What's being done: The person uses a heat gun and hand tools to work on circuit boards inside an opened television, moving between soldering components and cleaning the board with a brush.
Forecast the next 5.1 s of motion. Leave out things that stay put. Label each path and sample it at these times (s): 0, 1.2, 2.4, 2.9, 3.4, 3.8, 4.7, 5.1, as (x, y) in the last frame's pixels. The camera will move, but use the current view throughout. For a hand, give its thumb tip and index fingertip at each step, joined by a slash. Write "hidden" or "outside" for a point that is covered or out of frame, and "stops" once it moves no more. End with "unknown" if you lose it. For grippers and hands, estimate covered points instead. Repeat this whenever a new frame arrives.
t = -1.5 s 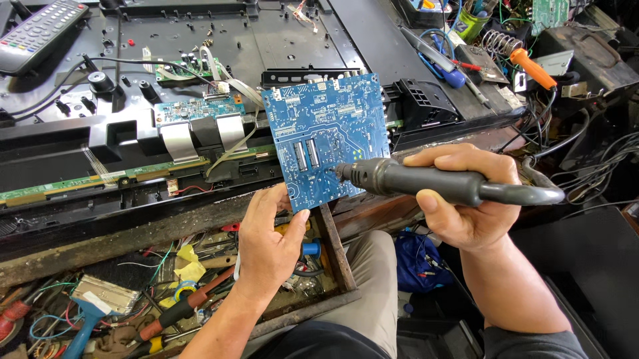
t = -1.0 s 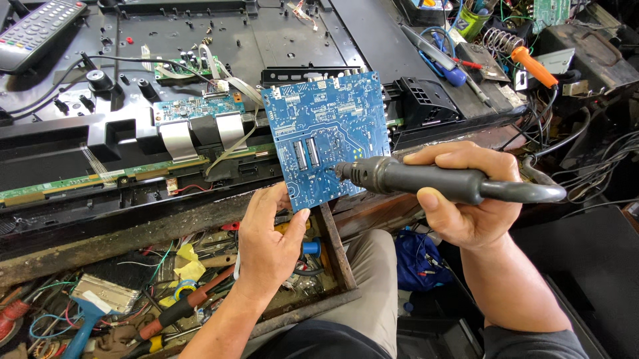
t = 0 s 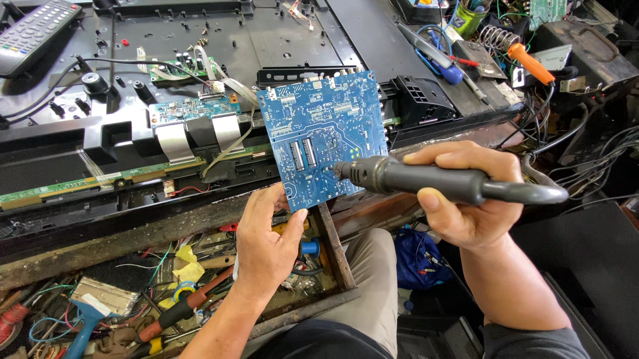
blue circuit board: (323, 139) (325, 137) hidden (284, 172) (319, 135) (319, 135) (321, 144) (333, 126)
black heat gun: (414, 179) (423, 206) (623, 103) hidden hidden hidden (609, 103) (609, 103)
small dark pliers: hidden hidden hidden hidden hidden (269, 244) (348, 223) (372, 204)
right hand: (427, 199)/(453, 164) (439, 226)/(461, 196) outside/(638, 127) (585, 111)/(576, 110) (474, 211)/(470, 214) (301, 294)/(280, 257) (362, 241)/(350, 238) (386, 224)/(384, 234)

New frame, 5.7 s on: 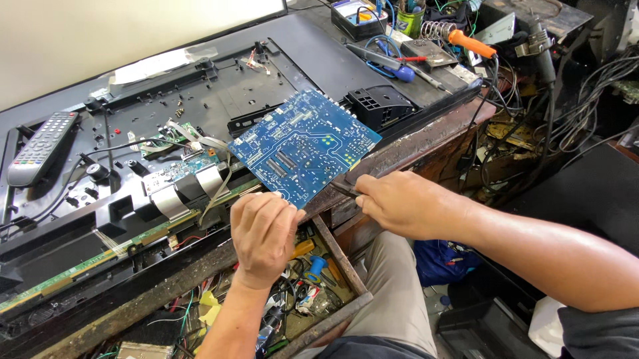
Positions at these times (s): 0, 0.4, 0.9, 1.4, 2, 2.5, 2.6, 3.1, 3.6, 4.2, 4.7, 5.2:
blue circuit board: (305, 147) (304, 155) (303, 159) (298, 163) (299, 158) (297, 157) (296, 157) (298, 157) (297, 160) stops
small dark pliers: (346, 189) (343, 208) (339, 216) (331, 221) (337, 215) (334, 215) (334, 215) (336, 211) (340, 209) (333, 212) (330, 218) (331, 217)
left hand: (306, 215)/(299, 216) (281, 221)/(291, 217) (274, 212)/(312, 222) (271, 219)/(316, 235) (279, 220)/(317, 217) (281, 221)/(322, 214) (278, 221)/(322, 214) (275, 219)/(324, 220) (274, 220)/(323, 218) (270, 220)/(320, 222) stops
right hand: (360, 203)/(370, 206) (353, 225)/(358, 226) (346, 234)/(353, 235) (339, 234)/(341, 230) (345, 231)/(350, 235) (341, 234)/(350, 237) (341, 234)/(349, 236) (340, 229)/(348, 226) (344, 225)/(354, 229) (338, 229)/(347, 228) (338, 235)/(344, 235) (337, 234)/(344, 236)

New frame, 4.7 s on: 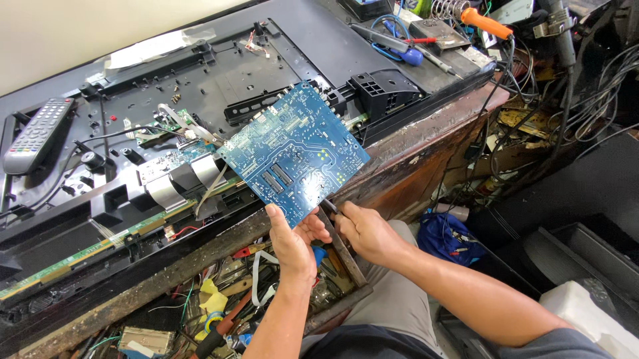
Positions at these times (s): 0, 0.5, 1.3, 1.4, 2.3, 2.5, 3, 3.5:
blue circuit board: (295, 153) (294, 150) (279, 126) (268, 113) (259, 64) (258, 58) (261, 58) (249, 67)
small dark pliers: (330, 207) (331, 207) (390, 128) (381, 95) outside outside outside (300, 3)
left hand: (269, 211)/(318, 213) (268, 210)/(317, 212) (187, 138)/(261, 168) (177, 126)/(254, 154) (230, 75)/(215, 51) (230, 61)/(216, 47) (205, 58)/(212, 48) (213, 72)/(205, 60)
right hand: (338, 225)/(344, 226) (337, 224)/(344, 226) (357, 143)/(371, 126) (353, 117)/(366, 101) (300, 11)/(310, 11) (299, 6)/(307, 6) (295, 10)/(302, 8) (292, 29)/(300, 25)

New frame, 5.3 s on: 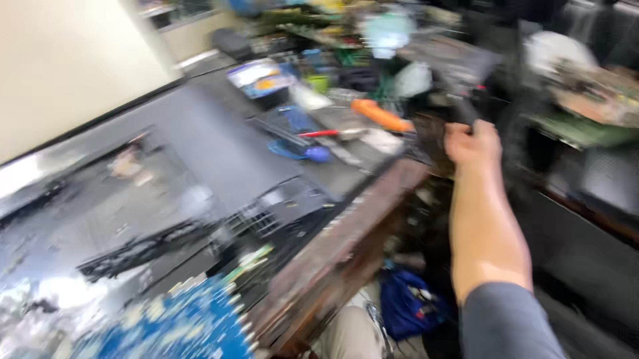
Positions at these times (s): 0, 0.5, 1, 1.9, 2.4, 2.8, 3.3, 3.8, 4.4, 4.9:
blue circuit board: hidden (194, 339) (189, 339) (180, 355) outside (171, 358) outside outside (180, 352) (181, 354)
black heat gun: (462, 103) (441, 174) outside outside outside outside outside outside stops

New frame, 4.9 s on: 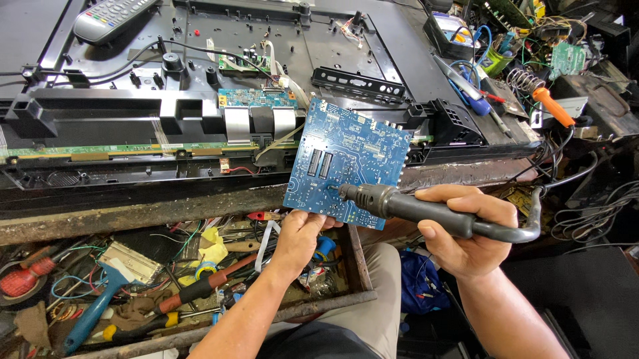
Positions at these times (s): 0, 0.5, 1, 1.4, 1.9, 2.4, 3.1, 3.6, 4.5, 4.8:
blue circuit board: (347, 164) (352, 163) (334, 167) (338, 168) (349, 166) (370, 149) stops
black heat gun: (407, 207) (416, 208) (435, 230) (434, 231) (473, 198) (486, 158) (486, 157) (485, 164) (476, 165) (475, 165)
left hand: (325, 218)/(338, 226) (335, 219)/(343, 229) (304, 226)/(301, 207) (305, 228)/(308, 212) (305, 203)/(317, 177) (334, 183)/(343, 169) (336, 188)/(345, 169) (333, 187)/(347, 165) stops
right hand: (418, 229)/(455, 210) (425, 227)/(464, 209) (453, 259)/(489, 230) (455, 258)/(491, 229) (508, 194)/(534, 171) (524, 140)/(548, 116) (513, 145)/(539, 122) (516, 151)/(545, 130) (505, 154)/(532, 130) (505, 155)/(531, 131)

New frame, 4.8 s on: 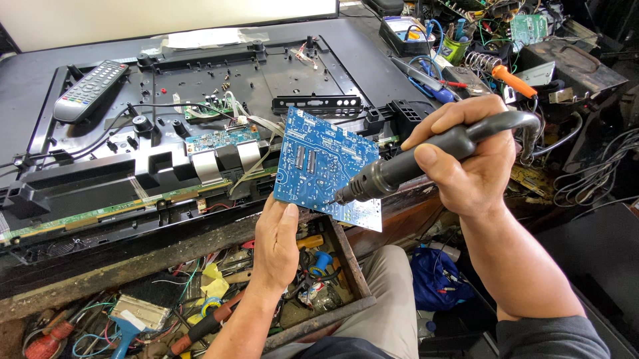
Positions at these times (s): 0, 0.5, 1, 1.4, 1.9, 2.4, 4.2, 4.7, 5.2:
blue circuit board: (327, 167) (327, 168) (327, 167) (327, 168) (326, 167) (325, 168) hidden hidden (273, 243)
black heat gun: (401, 167) (402, 167) (402, 167) (407, 166) (399, 167) (398, 172) outside (576, 92) hidden
left hand: (291, 209)/(308, 184) (292, 210)/(310, 185) (310, 216)/(313, 200) (312, 217)/(313, 202) (311, 220)/(311, 204) (311, 226)/(314, 217) unknown
right hand: (421, 153)/(442, 126) (421, 154)/(443, 128) (421, 154)/(442, 128) (428, 152)/(450, 127) (420, 155)/(441, 130) (416, 160)/(437, 135) outside (607, 109)/(592, 113) (575, 167)/(574, 158)

